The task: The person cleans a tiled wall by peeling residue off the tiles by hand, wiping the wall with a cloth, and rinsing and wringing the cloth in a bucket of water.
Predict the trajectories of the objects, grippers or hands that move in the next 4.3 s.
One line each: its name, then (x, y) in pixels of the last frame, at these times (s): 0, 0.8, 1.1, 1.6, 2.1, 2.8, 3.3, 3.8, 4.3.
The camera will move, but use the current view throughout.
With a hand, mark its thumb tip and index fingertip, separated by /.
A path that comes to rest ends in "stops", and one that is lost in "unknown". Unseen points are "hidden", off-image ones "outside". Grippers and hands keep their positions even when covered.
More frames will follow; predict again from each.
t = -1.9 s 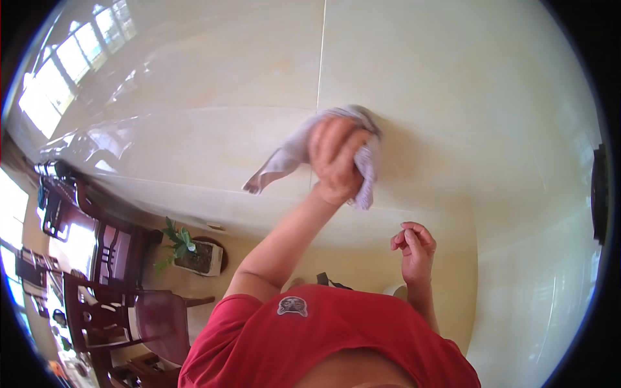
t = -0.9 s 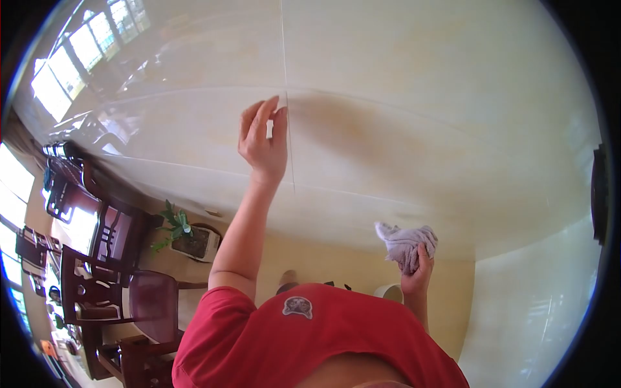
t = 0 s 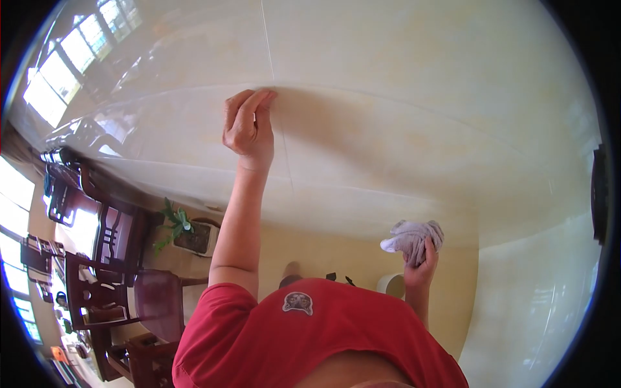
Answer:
light purple cloth: (413, 239) (414, 239) (415, 240) (413, 239) (411, 238) (409, 237) (406, 235) (405, 233) (293, 94)
left hand: (268, 93)/(265, 88) (266, 92)/(260, 88) (266, 93)/(263, 90) (258, 95)/(256, 92) (266, 87)/(263, 83) (256, 99)/(254, 104) (288, 101)/(266, 78) (372, 175)/(373, 165) (269, 206)/(265, 205)
right hand: (429, 240)/(426, 231) (431, 239)/(428, 232) (422, 246)/(427, 235) (429, 243)/(425, 235) (430, 241)/(426, 233) (427, 238)/(422, 229) (425, 235)/(420, 229) (421, 236)/(416, 227) (270, 167)/(273, 138)

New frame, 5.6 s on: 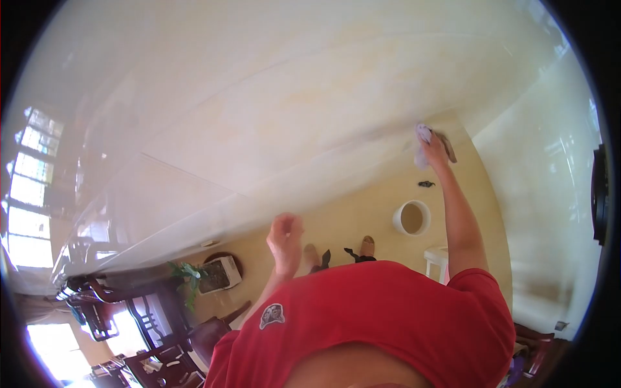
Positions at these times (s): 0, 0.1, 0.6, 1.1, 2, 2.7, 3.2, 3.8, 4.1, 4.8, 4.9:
light purple cloth: (424, 142) (424, 159) (404, 44) (381, 99) (423, 208) (469, 240) (487, 234) (485, 220) (474, 205) (454, 176) (449, 177)
left hand: (296, 220)/(294, 217) (297, 219)/(295, 212) (297, 212)/(296, 202) (327, 200)/(325, 193) (384, 199)/(383, 196) (429, 197)/(426, 194) (447, 229)/(443, 227) (440, 228)/(436, 226) (437, 224)/(433, 222) (465, 208)/(460, 209) (460, 211)/(456, 212)
right hand: (422, 133)/(430, 128) (428, 144)/(434, 143) (392, 38)/(411, 19) (355, 103)/(360, 87) (435, 204)/(438, 200) (485, 236)/(482, 238) (500, 226)/(496, 227) (494, 214)/(492, 212) (482, 202)/(481, 197) (459, 173)/(456, 170) (454, 174)/(452, 171)

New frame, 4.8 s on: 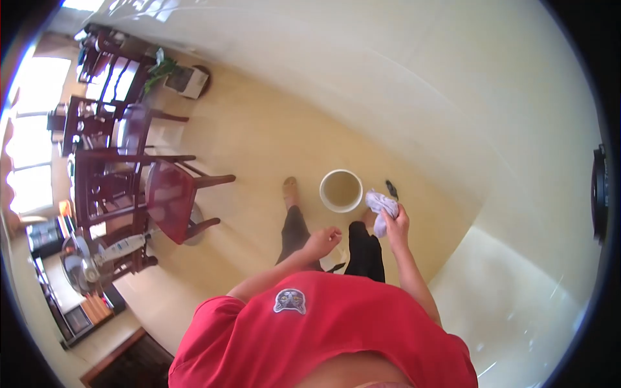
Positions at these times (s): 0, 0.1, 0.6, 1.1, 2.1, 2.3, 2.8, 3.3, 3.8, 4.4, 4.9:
light purple cloth: (381, 207) (379, 201) (342, 195) (336, 195) stops
white stool with pink seat: (333, 260) (333, 260) (333, 260) (312, 253) (325, 249) (326, 244) hidden hidden hidden hidden hidden
left hand: (338, 237)/(337, 232) (335, 233)/(335, 229) (312, 199)/(312, 196) (312, 189)/(313, 188) (321, 168)/(322, 166) (319, 173)/(320, 170) (323, 189)/(326, 186) (328, 224)/(329, 218) (328, 222)/(329, 217) (326, 220)/(327, 215) (329, 225)/(331, 220)
right hand: (381, 210)/(387, 205) (378, 204)/(383, 200) (341, 199)/(347, 194) (320, 247)/(331, 248) (314, 246)/(322, 247) (313, 247)/(322, 249) (316, 242)/(323, 241) (327, 248)/(333, 246) (326, 243)/(331, 242) (324, 242)/(328, 242) (330, 244)/(334, 245)

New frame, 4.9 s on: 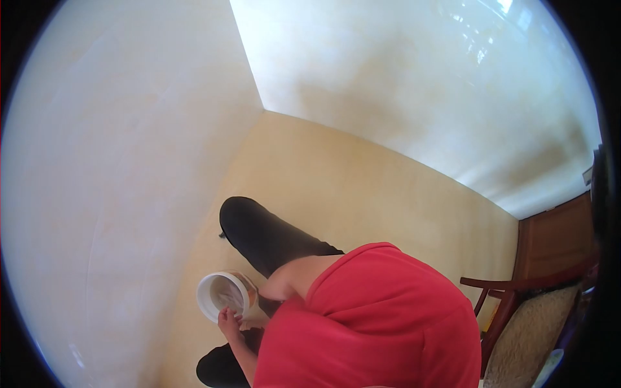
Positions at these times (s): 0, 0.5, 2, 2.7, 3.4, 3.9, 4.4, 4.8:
white stool with pink seat: hidden hidden hidden (286, 302) (283, 314) (281, 321) (287, 311) (291, 293)
left hand: (229, 309)/(228, 307) (229, 308)/(229, 306) (230, 310)/(227, 308) (230, 309)/(228, 307) (235, 308)/(231, 306) (238, 309)/(234, 306) (242, 308)/(237, 305) (246, 309)/(244, 307)
right hand: (272, 303)/(279, 295) (271, 304)/(279, 297) (291, 298)/(296, 290) (293, 305)/(294, 297) (288, 313)/(290, 302) (283, 313)/(287, 303) (288, 311)/(291, 301) (299, 301)/(297, 297)

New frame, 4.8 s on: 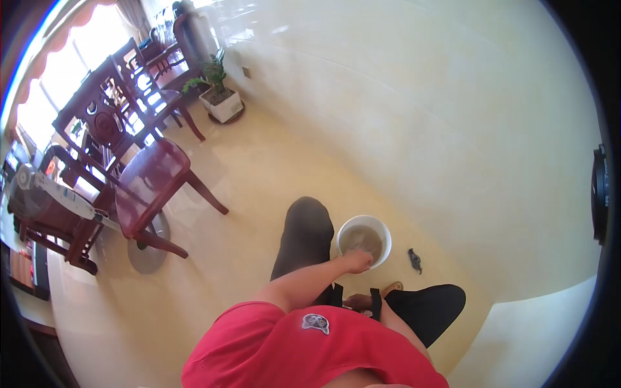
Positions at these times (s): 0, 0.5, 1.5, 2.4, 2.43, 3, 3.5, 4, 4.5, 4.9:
white plastic bucket: (364, 242) (364, 242) (364, 242) (366, 242) (366, 241) (355, 254) (369, 260) (366, 255) (381, 252) (381, 252)
white stool with pink seat: (355, 307) (360, 309) (358, 309) (346, 306) (345, 306) (347, 317) (367, 327) (392, 312) (376, 302) (369, 309)
left hand: (366, 268)/(367, 266) (369, 266)/(371, 264) (370, 269)/(370, 266) (346, 239)/(336, 238) (346, 240)/(336, 240) (341, 254)/(333, 258) (371, 273)/(364, 278) (374, 275)/(376, 278) (394, 261)/(394, 266) (380, 233)/(383, 237)
right hand: (346, 311)/(348, 309) (354, 313)/(350, 306) (356, 312)/(352, 308) (344, 302)/(353, 311) (343, 302)/(352, 311) (349, 308)/(356, 320) (371, 304)/(375, 315) (377, 303)/(377, 308) (383, 298)/(383, 300) (417, 288)/(417, 291)

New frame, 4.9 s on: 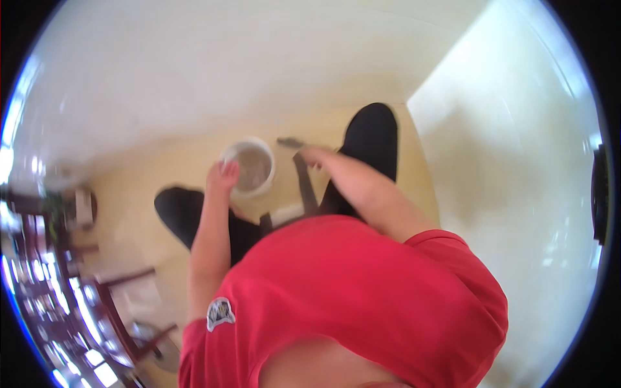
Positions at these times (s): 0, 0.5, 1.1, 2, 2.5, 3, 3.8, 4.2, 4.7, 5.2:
light purple cloth: (252, 170) (252, 170) (248, 179) (250, 174) (246, 172) (242, 165) (244, 174) (235, 168) (242, 156) (238, 151)
left hand: (220, 162)/(226, 161) (225, 167)/(228, 169) (234, 172)/(240, 179) (241, 172)/(249, 170) (238, 168)/(238, 170) (238, 165)/(231, 162) (236, 171)/(248, 171) (235, 159)/(243, 161) (228, 155)/(243, 154) (224, 149)/(235, 141)
right hand: (298, 162)/(302, 163) (241, 170)/(243, 172) (250, 181)/(253, 179) (238, 158)/(247, 159) (252, 168)/(246, 159) (253, 166)/(254, 161) (243, 177)/(247, 177) (228, 162)/(226, 165) (231, 146)/(235, 147) (247, 140)/(238, 146)

